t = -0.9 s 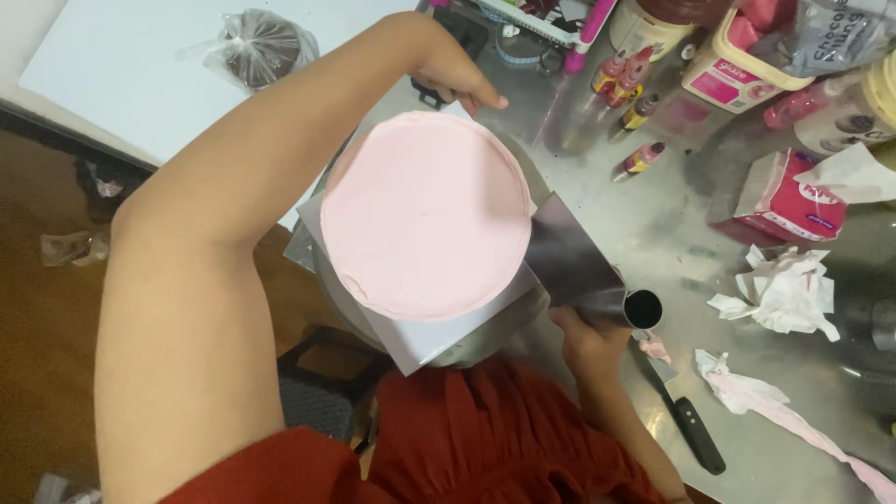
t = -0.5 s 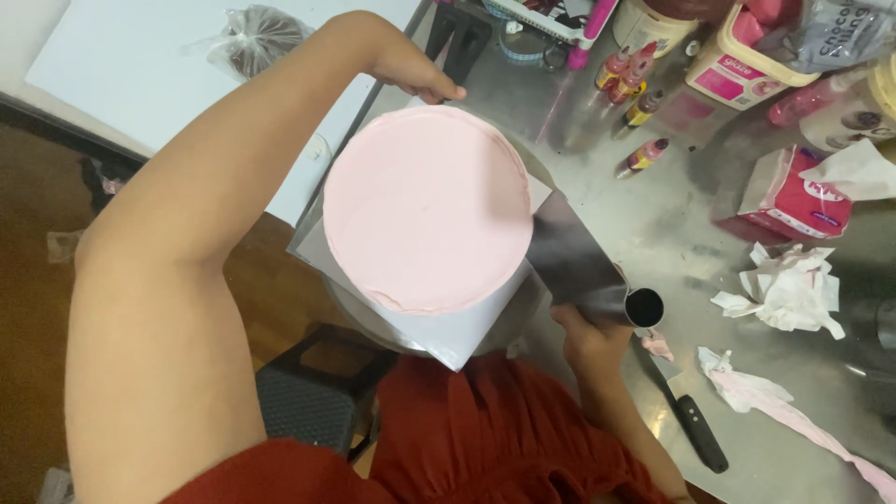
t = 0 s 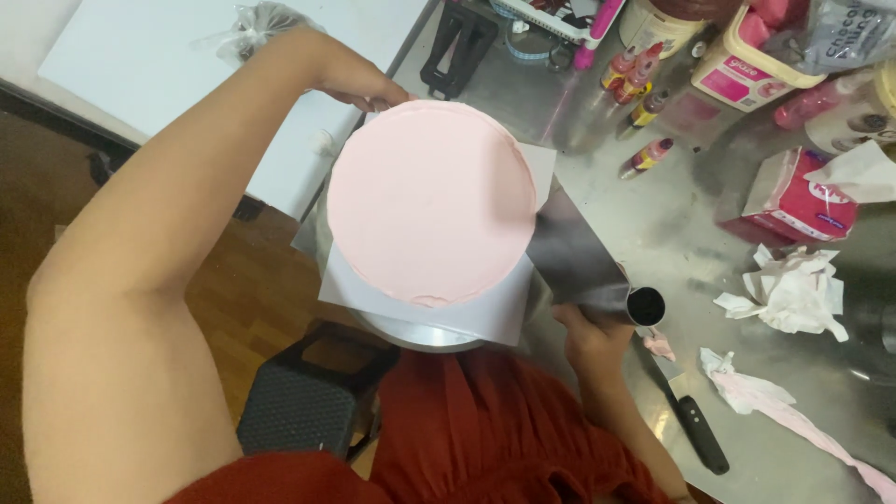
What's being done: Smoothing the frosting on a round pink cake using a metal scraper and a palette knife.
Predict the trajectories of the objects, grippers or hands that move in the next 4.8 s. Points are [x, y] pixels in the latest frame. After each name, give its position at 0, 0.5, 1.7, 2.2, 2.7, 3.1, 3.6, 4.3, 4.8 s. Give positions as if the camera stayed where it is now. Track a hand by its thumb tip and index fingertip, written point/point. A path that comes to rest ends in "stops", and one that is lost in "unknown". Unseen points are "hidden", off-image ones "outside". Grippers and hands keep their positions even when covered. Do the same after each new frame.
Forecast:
metal cake scraper with tube handle: [585, 260] [584, 263] [580, 267] [580, 271] [580, 274] [580, 273] [582, 272] [582, 274] [597, 297]
left hand: [419, 105]/[414, 108] [365, 144]/[362, 134] [345, 289]/[331, 205] [333, 334]/[328, 255] [350, 371]/[361, 295] [386, 394]/[391, 317] [429, 415]/[451, 355] [470, 385]/[506, 358] [501, 392]/[525, 369]
right hand: [560, 307]/[585, 274] [556, 308]/[584, 269] [556, 313]/[586, 267] [555, 315]/[581, 269] [554, 316]/[579, 270] [554, 318]/[581, 270] [555, 320]/[584, 268] [554, 318]/[581, 275] [572, 335]/[582, 326]

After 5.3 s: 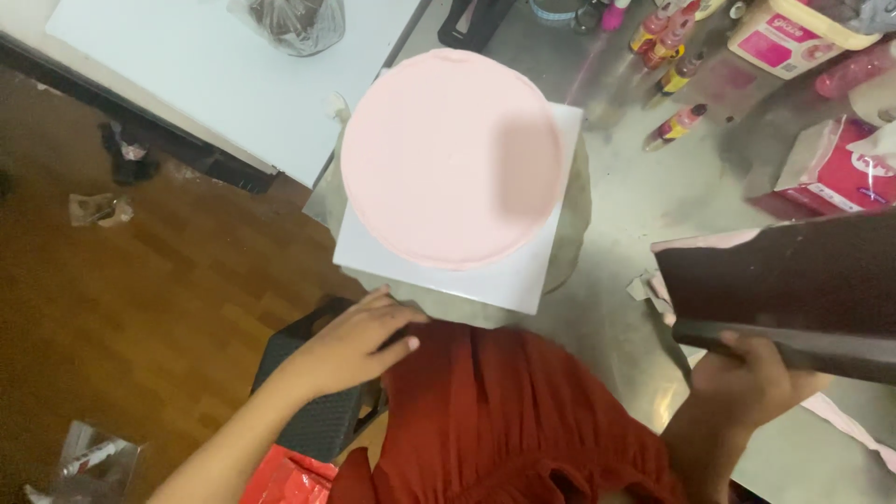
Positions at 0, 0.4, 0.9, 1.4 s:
pink frosted cake with white board and turntable: [451, 162] [456, 147] [437, 129] [451, 89]
metal cake scraper with tube handle: [784, 294] [791, 302] [789, 360] [813, 467]
left hand: [416, 343]/[423, 321] [315, 273]/[347, 248] [355, 276]/[408, 254] [342, 232]/[395, 205]
right hand: [734, 337]/[795, 315] [759, 355]/[820, 330] [755, 407]/[827, 389] outside/[835, 477]

